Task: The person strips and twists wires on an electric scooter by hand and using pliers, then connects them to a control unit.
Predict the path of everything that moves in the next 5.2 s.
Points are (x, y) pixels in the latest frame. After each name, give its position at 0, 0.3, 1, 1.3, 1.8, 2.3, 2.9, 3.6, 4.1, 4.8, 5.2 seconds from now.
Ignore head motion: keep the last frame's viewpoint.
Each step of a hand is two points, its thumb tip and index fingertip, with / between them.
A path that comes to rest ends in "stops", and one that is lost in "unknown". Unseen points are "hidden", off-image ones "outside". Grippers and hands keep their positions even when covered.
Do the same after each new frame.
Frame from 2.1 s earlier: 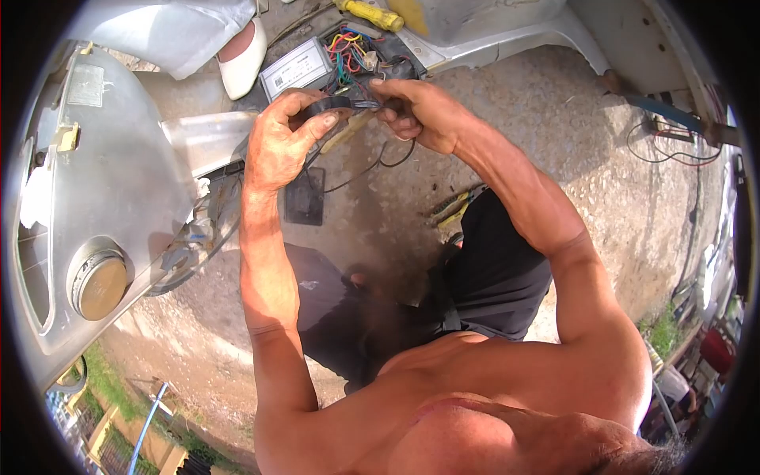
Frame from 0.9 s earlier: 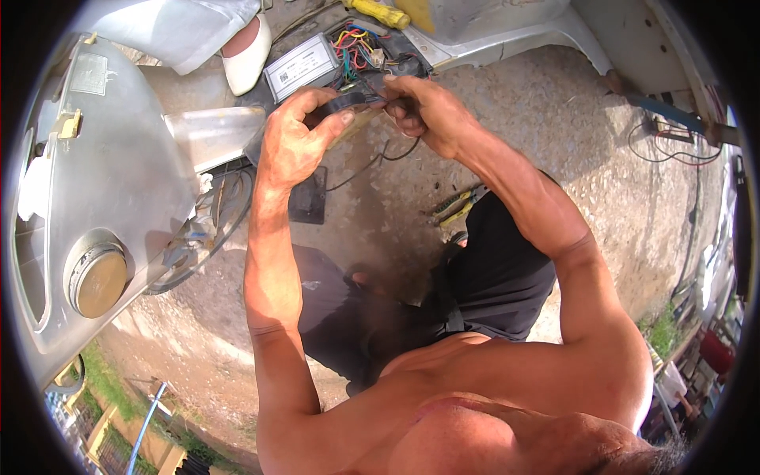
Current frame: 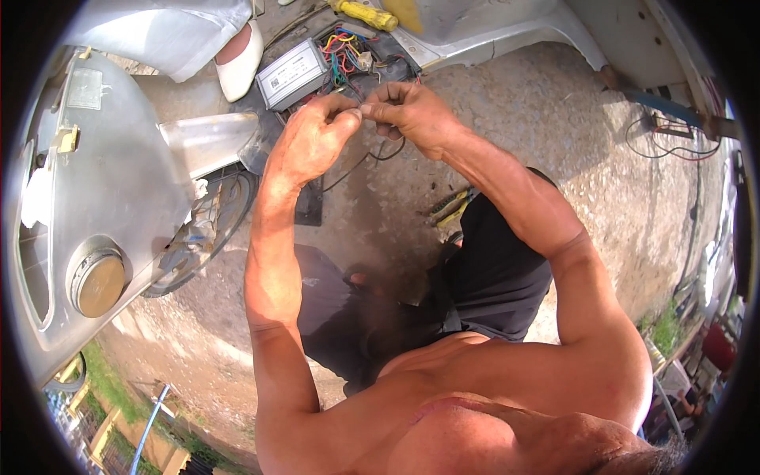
roll of black electrical tape: (410, 207) (440, 249) (423, 219) (415, 213) (403, 205) (392, 197) stops
long thin black cable: (369, 154) (384, 144) (365, 149) (369, 143) (357, 138) (228, 198) (259, 257) (158, 318) (180, 306) (210, 295) (153, 326)
left hand: (350, 110)/(349, 109) (443, 259)/(425, 246) (422, 234)/(415, 214) (404, 227)/(404, 209) (403, 205)/(405, 182) (295, 127)/(291, 118) (241, 175)/(241, 169) (196, 238)/(204, 232) (152, 287)/(159, 287) (194, 283)/(196, 284) (280, 199)/(265, 184)
right hand: (359, 108)/(365, 112) (360, 108)/(366, 113) (376, 91)/(377, 103) (370, 94)/(378, 102) (376, 86)/(381, 89) (423, 49)/(401, 37) (342, 108)/(338, 95) (347, 150)/(343, 134) (360, 56)/(350, 42) (367, 42)/(361, 37) (345, 66)/(346, 42)

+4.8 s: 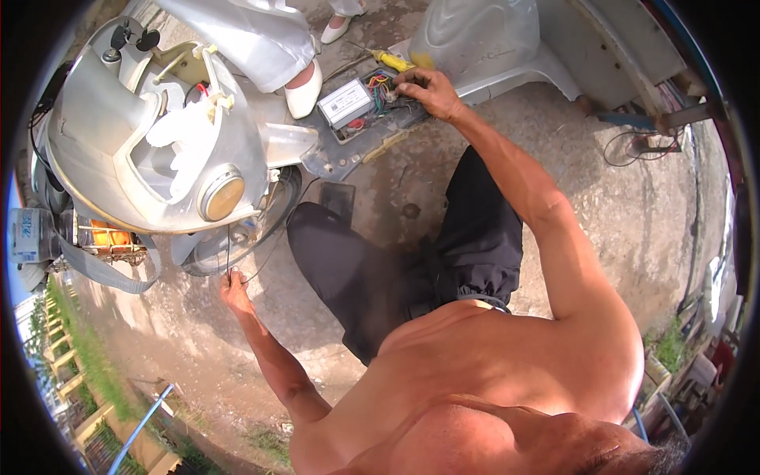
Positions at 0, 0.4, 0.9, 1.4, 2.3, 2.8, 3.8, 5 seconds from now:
silver control unit with coloured wires: (346, 103) (346, 103) (355, 97) (363, 97) (369, 94) (372, 92) stops
long thin black cable: (255, 272) (271, 224) stops
left hand: (235, 267)/(236, 269) (336, 192)/(326, 180) (362, 111)/(344, 91) (372, 112)/(356, 87) (382, 108)/(361, 85) (380, 99)/(378, 92) (383, 108)/(381, 103) (380, 105)/(382, 95)
right hand: (405, 87)/(400, 82) (389, 103)/(391, 86) (394, 95)/(394, 86) (392, 103)/(390, 89) (400, 89)/(396, 84) (416, 74)/(407, 72) (408, 102)/(406, 93) (390, 104)/(392, 86)

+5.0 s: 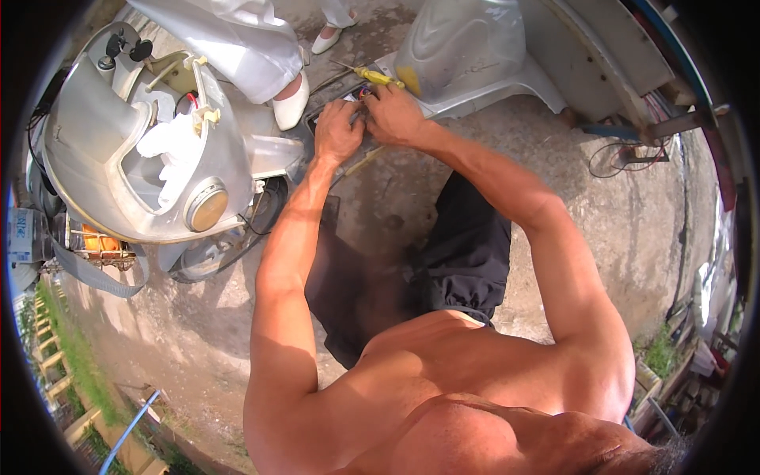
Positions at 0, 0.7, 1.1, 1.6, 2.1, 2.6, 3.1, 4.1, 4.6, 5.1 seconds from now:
yellow and green handled pliers: hidden hidden hidden hidden hidden hidden (427, 235) (381, 315) (344, 375) outside
silver control unit with coloured wires: (350, 103) (353, 109) (339, 121) (329, 120) (305, 150) (305, 150) (305, 150) (305, 150) hidden hidden
long thin black cable: (253, 232) (253, 232) (253, 232) (253, 232) (293, 219) (293, 215) (280, 226) hidden hidden hidden
left hand: (356, 119)/(359, 109) (360, 113)/(360, 95) (367, 122)/(366, 102) (358, 110)/(353, 94) (271, 222)/(271, 216) (261, 237)/(262, 232) (378, 227)/(376, 215) (377, 244)/(374, 230) (287, 401)/(292, 386) (153, 471)/(159, 462)
right hand: (366, 118)/(368, 101) (372, 118)/(371, 107) (376, 126)/(370, 108) (377, 115)/(372, 100) (380, 115)/(372, 99) (385, 113)/(378, 99) (396, 145)/(392, 131) (406, 243)/(410, 241) (355, 406)/(360, 388) outside

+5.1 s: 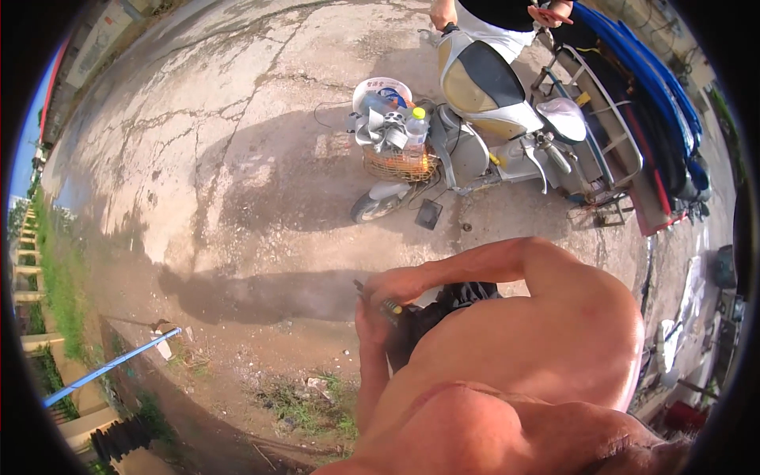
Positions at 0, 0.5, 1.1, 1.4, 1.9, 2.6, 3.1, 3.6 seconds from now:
yellow and green handled pliers: (382, 304) (282, 258) (266, 172) (240, 135) (307, 88) (356, 54) (354, 42) (355, 47)
short black cable with red and white inner wires: (428, 70) (428, 70) (428, 70) (428, 76) (396, 32) stops
left hand: (357, 296)/(375, 284) (265, 250)/(275, 243) (265, 155)/(272, 161) (244, 121)/(249, 126) (302, 82)/(305, 89) (345, 48)/(352, 53) (346, 36)/(351, 40) (345, 41)/(345, 46)
right hand: (388, 306)/(374, 308) (369, 125)/(365, 115) (423, 88)/(442, 82) (415, 92)/(425, 95) (392, 41)/(384, 42) (397, 35)/(388, 39) (393, 31)/(384, 39) (388, 32)/(392, 40)

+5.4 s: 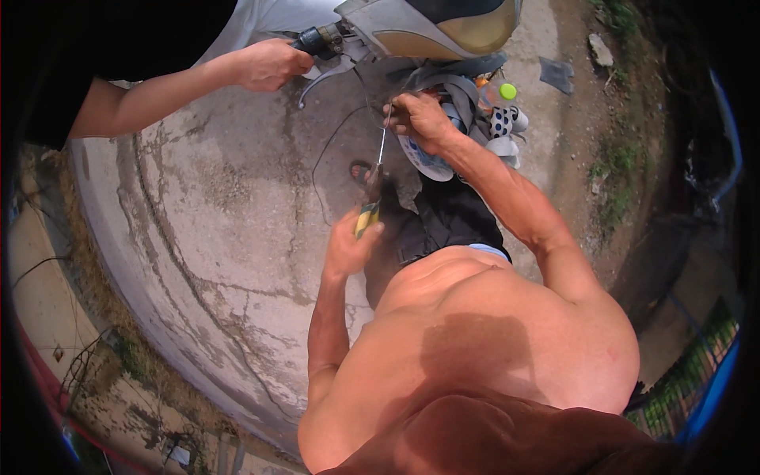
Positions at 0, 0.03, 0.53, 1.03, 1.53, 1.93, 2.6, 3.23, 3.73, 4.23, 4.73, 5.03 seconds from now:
yellow and green handled pliers: (369, 208) (368, 208) (366, 203) (358, 201) (332, 135) (336, 129) (307, 132) (310, 134) (330, 123) (323, 129) (331, 120) (317, 120)
short black cable with red and white inner wires: (387, 119) (385, 121) (361, 128) (384, 93) (370, 116) (366, 119) (366, 121) (362, 119) (361, 119) (358, 119) (358, 113) (356, 112)
left hand: (377, 223)/(373, 224) (377, 224)/(373, 226) (375, 219)/(372, 221) (372, 216)/(372, 211) (367, 146)/(355, 135) (366, 140)/(354, 129) (338, 138)/(333, 136) (346, 142)/(338, 133) (363, 138)/(349, 117) (358, 132)/(341, 116) (356, 128)/(346, 114) (348, 127)/(342, 118)
right hand: (392, 98)/(386, 106) (391, 101)/(384, 108) (384, 142)/(370, 132) (409, 84)/(399, 77) (387, 123)/(380, 114) (373, 137)/(369, 117) (388, 111)/(381, 106) (384, 112)/(376, 108) (374, 122)/(369, 115) (369, 112)/(361, 116) stops

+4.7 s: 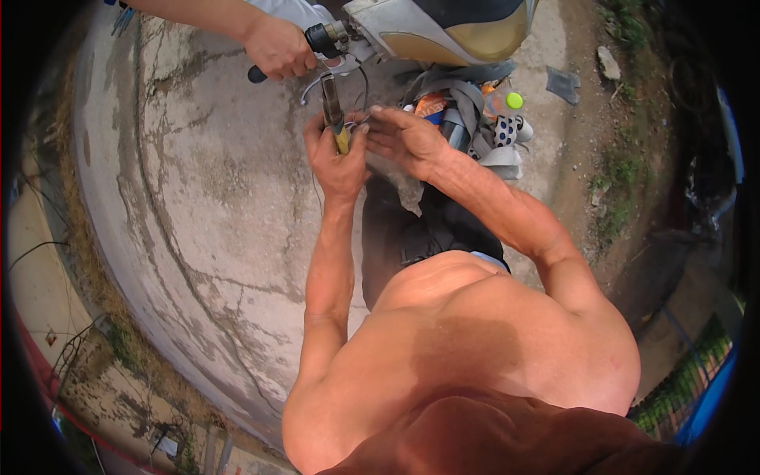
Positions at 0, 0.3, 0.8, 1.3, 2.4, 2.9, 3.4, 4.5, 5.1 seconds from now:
yellow and green handled pliers: (336, 119) (322, 118) (329, 125) (328, 127) (304, 124) (307, 129) (330, 132) (323, 97) (316, 99)
short black cable with red and white inner wires: (363, 114) (362, 113) (368, 119) (368, 122) (353, 124) (355, 125) (367, 126) (359, 87) (355, 90)
left hand: (361, 129)/(351, 114) (353, 127)/(347, 118) (359, 140)/(350, 128) (363, 142)/(351, 128) (331, 136)/(327, 127) (341, 141)/(332, 132) (362, 145)/(349, 130) (350, 109)/(343, 97) (344, 107)/(337, 95)
right hand: (377, 108)/(365, 113) (379, 113)/(368, 116) (385, 117)/(382, 123) (381, 125)/(378, 127) (381, 124)/(380, 106) (365, 117)/(369, 118) (385, 101)/(373, 112) (369, 115)/(372, 105) (356, 104)/(357, 112)

